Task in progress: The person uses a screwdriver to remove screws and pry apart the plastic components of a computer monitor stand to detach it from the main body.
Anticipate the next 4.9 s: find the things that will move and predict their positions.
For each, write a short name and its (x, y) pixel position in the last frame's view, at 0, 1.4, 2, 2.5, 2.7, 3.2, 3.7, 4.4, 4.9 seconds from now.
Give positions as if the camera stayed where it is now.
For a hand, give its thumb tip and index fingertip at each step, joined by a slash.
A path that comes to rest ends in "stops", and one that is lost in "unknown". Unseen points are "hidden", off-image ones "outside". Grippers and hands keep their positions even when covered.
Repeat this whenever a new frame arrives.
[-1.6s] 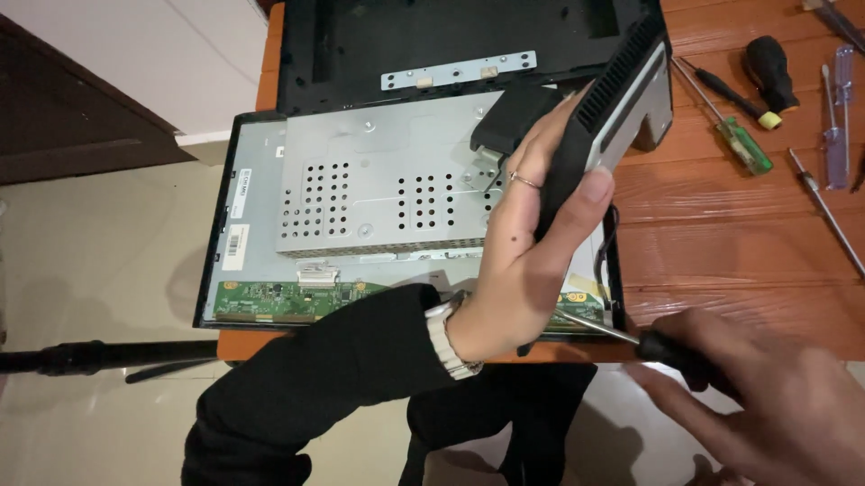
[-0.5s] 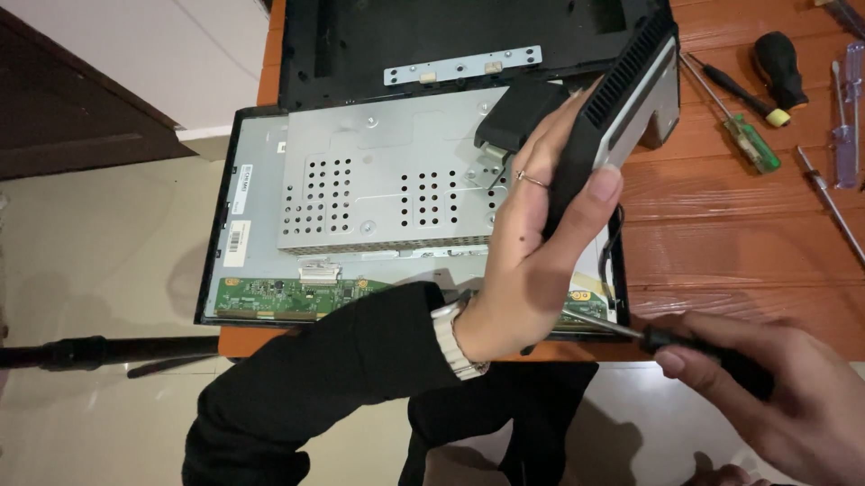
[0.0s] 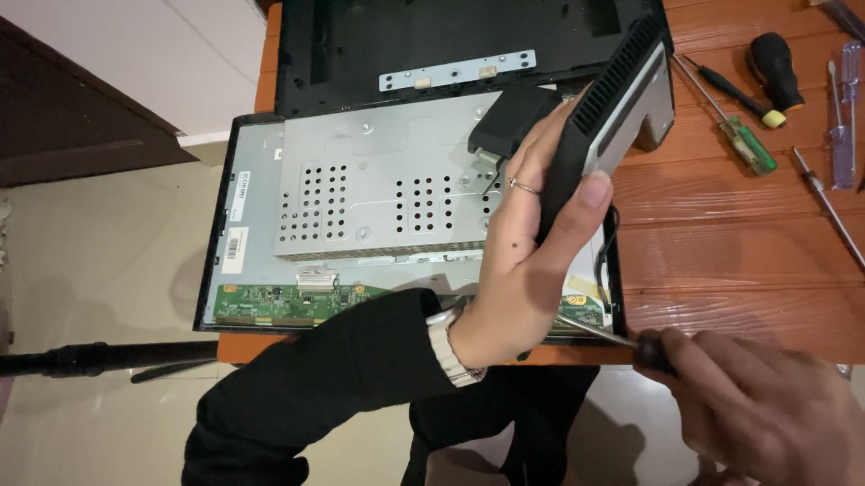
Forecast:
right hand: (664, 362)/(665, 338) (674, 365)/(642, 327) (664, 355)/(672, 402) (652, 380)/(651, 364) (653, 388)/(663, 354) (663, 359)/(673, 333) (672, 331)/(667, 384) (660, 334)/(652, 405) (646, 342)/(647, 408)

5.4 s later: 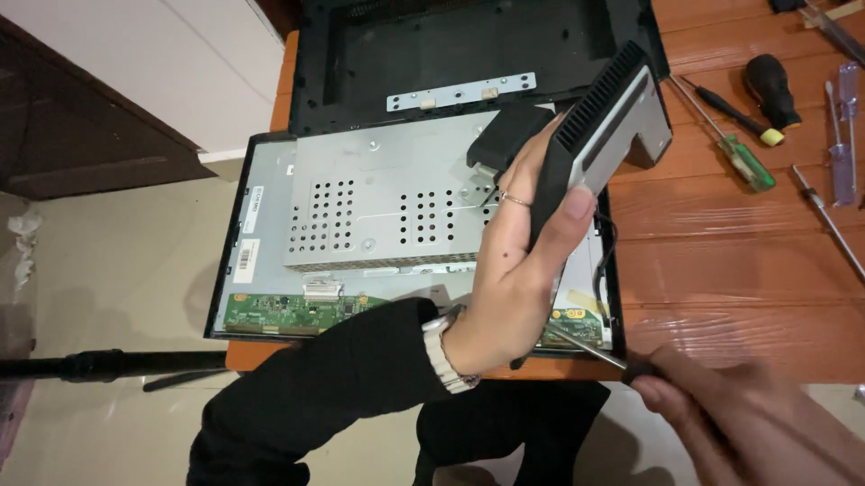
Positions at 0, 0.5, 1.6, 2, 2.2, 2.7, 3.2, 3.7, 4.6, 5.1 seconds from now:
long black-handled screwdriver: (635, 369) (636, 366) (657, 363) (650, 366) (645, 360) (640, 367) (640, 367) (643, 362) (643, 377) (641, 368)
right hand: (642, 384)/(628, 382) (639, 388)/(679, 348) (675, 376)/(646, 356) (663, 322)/(652, 413) (667, 345)/(675, 409) (659, 383)/(638, 368) (638, 389)/(678, 357) (687, 364)/(700, 360) (659, 366)/(628, 406) (644, 383)/(635, 382)

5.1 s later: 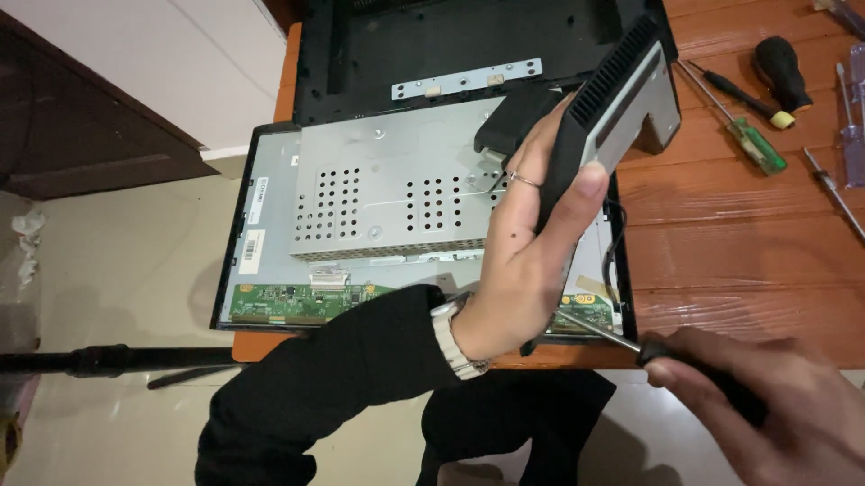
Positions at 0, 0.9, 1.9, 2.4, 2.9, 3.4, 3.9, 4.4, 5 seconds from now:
long black-handled screwdriver: (653, 354) (650, 349) (652, 357) (659, 350) (652, 353) (651, 340) (672, 347) (660, 339) (653, 352)
left hand: (592, 170)/(593, 91) (593, 175)/(587, 97) (585, 178)/(588, 98) (585, 176)/(591, 96) (585, 175)/(583, 97) (580, 175)/(578, 96) (579, 180)/(577, 101) (580, 178)/(581, 98) (579, 174)/(582, 93)
right hand: (656, 368)/(647, 368) (672, 368)/(679, 326) (664, 361)/(654, 399) (661, 382)/(680, 358) (673, 374)/(699, 336) (650, 328)/(684, 335) (677, 366)/(650, 338) (675, 327)/(708, 389) (649, 376)/(670, 356)

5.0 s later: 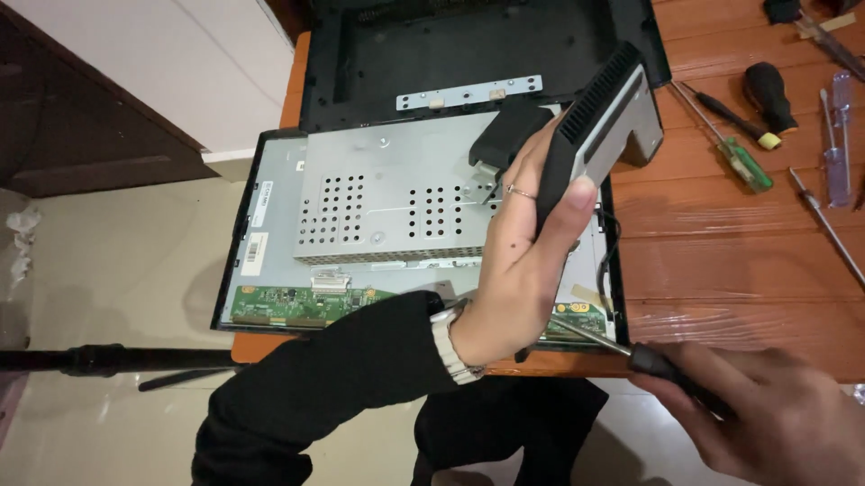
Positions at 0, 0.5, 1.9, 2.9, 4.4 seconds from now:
right hand: (642, 383)/(663, 364) (651, 377)/(662, 342) (645, 372)/(657, 371) (657, 373)/(655, 347) (647, 370)/(676, 338)

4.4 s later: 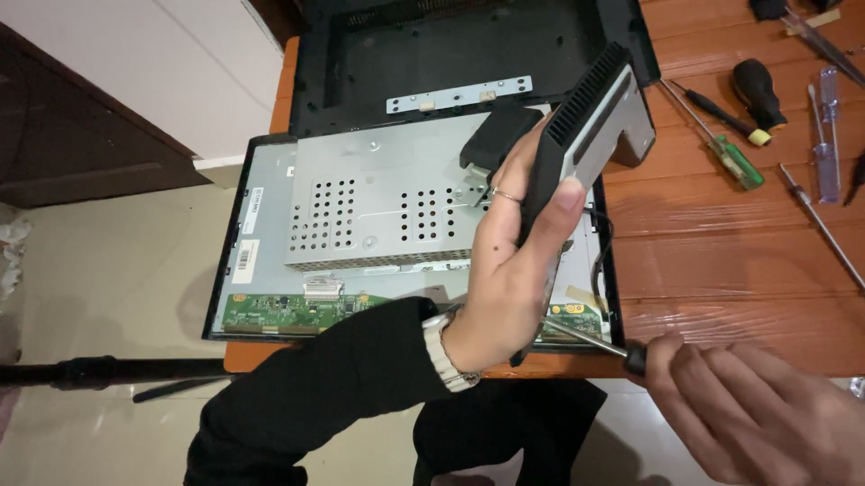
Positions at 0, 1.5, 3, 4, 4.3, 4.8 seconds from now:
right hand: (642, 374)/(670, 340) (654, 373)/(670, 389) (668, 334)/(650, 414) (648, 382)/(661, 353) (667, 403)/(682, 370) (632, 393)/(638, 353)

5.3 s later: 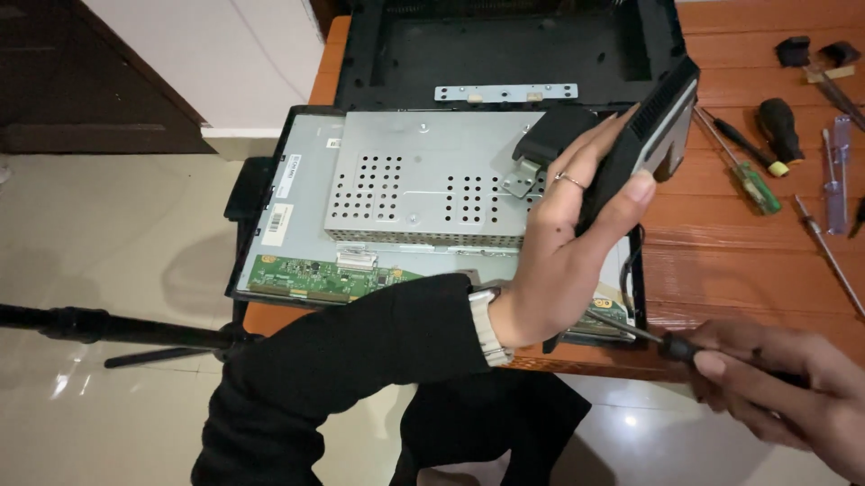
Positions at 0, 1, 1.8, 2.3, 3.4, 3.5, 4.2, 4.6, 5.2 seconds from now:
long black-handled screwdriver: (679, 348) (669, 344) (689, 356) (677, 354) (672, 353) (678, 355) (643, 325) (621, 319) (620, 325)
left hand: (639, 185)/(635, 115) (640, 177)/(639, 113) (636, 183)/(635, 117) (640, 181)/(639, 114) (639, 182)/(635, 114) (641, 183)/(636, 115) (637, 182)/(637, 116) (605, 178)/(643, 115) (605, 182)/(642, 118)
right hand: (699, 348)/(673, 375) (696, 332)/(699, 348) (696, 375)/(694, 338) (692, 348)/(690, 380) (687, 376)/(694, 345) (691, 379)/(698, 344) (609, 336)/(617, 315) (590, 329)/(600, 304) (591, 327)/(592, 308)

